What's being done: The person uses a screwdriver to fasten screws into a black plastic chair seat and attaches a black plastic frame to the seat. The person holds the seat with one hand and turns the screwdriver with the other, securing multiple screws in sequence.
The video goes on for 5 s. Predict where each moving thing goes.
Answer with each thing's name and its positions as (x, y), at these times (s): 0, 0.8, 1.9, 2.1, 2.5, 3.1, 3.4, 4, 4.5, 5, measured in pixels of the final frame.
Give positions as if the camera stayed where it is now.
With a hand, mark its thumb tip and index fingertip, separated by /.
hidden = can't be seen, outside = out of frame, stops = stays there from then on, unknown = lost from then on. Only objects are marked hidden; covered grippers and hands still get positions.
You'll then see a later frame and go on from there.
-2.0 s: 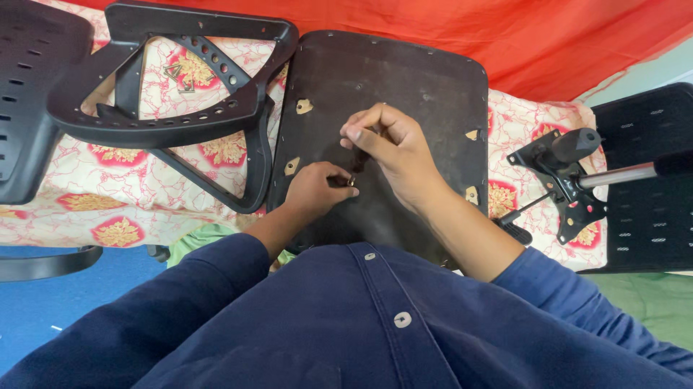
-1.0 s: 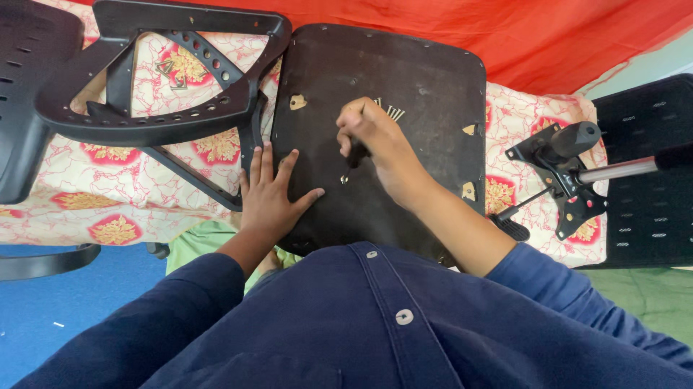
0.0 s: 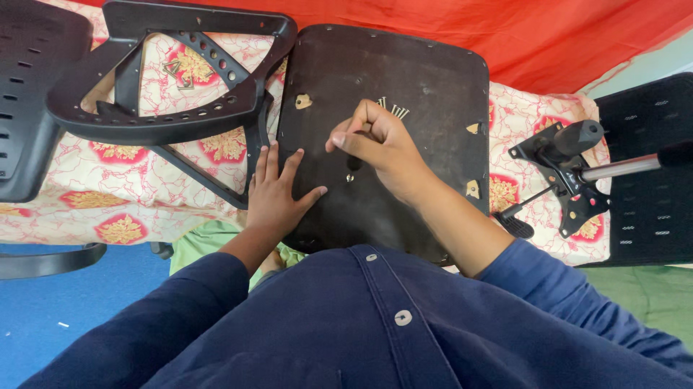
black-handled screwdriver: (355, 158) (362, 154) (367, 150) (367, 154) (364, 146) (361, 145) (368, 154) (367, 155) (362, 148) (370, 146)
right hand: (341, 135)/(350, 136) (356, 118)/(363, 124) (366, 117)/(372, 126) (363, 117)/(377, 125) (366, 114)/(358, 125) (368, 114)/(350, 128) (359, 119)/(376, 124) (361, 123)/(375, 133) (363, 117)/(359, 125) (375, 118)/(360, 123)

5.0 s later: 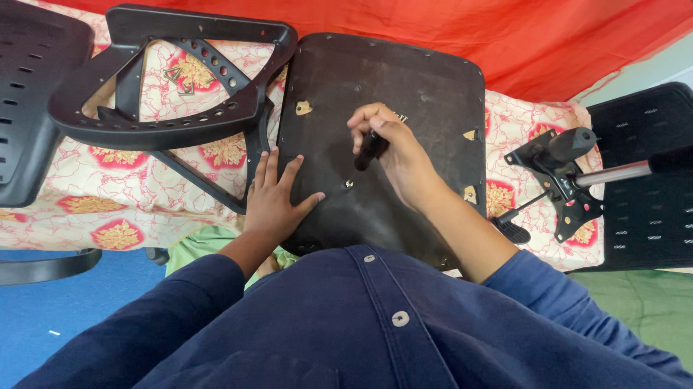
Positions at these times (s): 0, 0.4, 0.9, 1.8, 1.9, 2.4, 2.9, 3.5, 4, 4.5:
right hand: (373, 124)/(358, 128) (359, 136)/(373, 139) (365, 128)/(365, 138) (365, 124)/(373, 136) (375, 116)/(362, 129) (357, 127)/(365, 139) (359, 133)/(372, 138) (366, 127)/(350, 141) (373, 120)/(357, 131) (351, 125)/(362, 133)

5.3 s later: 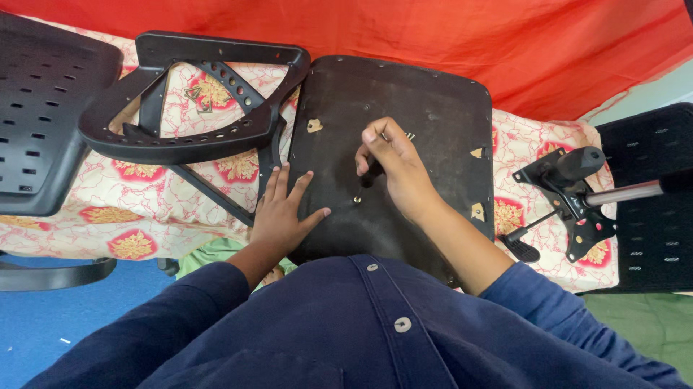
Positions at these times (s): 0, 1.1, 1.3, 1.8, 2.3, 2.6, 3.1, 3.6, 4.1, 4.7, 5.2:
black-handled screwdriver: (371, 172) (383, 165) (384, 171) (382, 165) (383, 165) (380, 175) (367, 168) (373, 167) (374, 177) (373, 176) (371, 167)
left hand: (327, 212)/(309, 171) (324, 214)/(313, 172) (324, 214)/(313, 173) (323, 213)/(312, 172) (324, 211)/(314, 171) (325, 211)/(314, 171) (325, 202)/(310, 174) (323, 200)/(309, 171) (319, 198)/(307, 172) stops
right hand: (372, 136)/(367, 145) (398, 144)/(380, 148) (393, 146)/(397, 152) (394, 141)/(381, 145) (394, 140)/(382, 144) (381, 148)/(393, 151) (366, 145)/(354, 150) (378, 138)/(364, 147) (367, 152)/(382, 156) (367, 152)/(377, 158) (379, 137)/(359, 150)

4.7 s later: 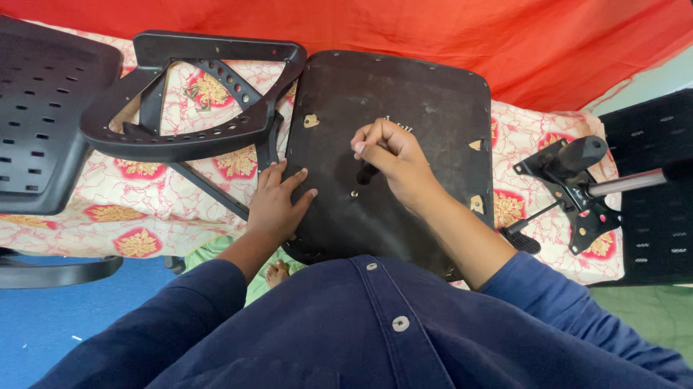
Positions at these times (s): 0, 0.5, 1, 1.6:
right hand: (361, 147)/(371, 152) (372, 131)/(353, 145) (368, 139)/(371, 151) (375, 147)/(386, 152)

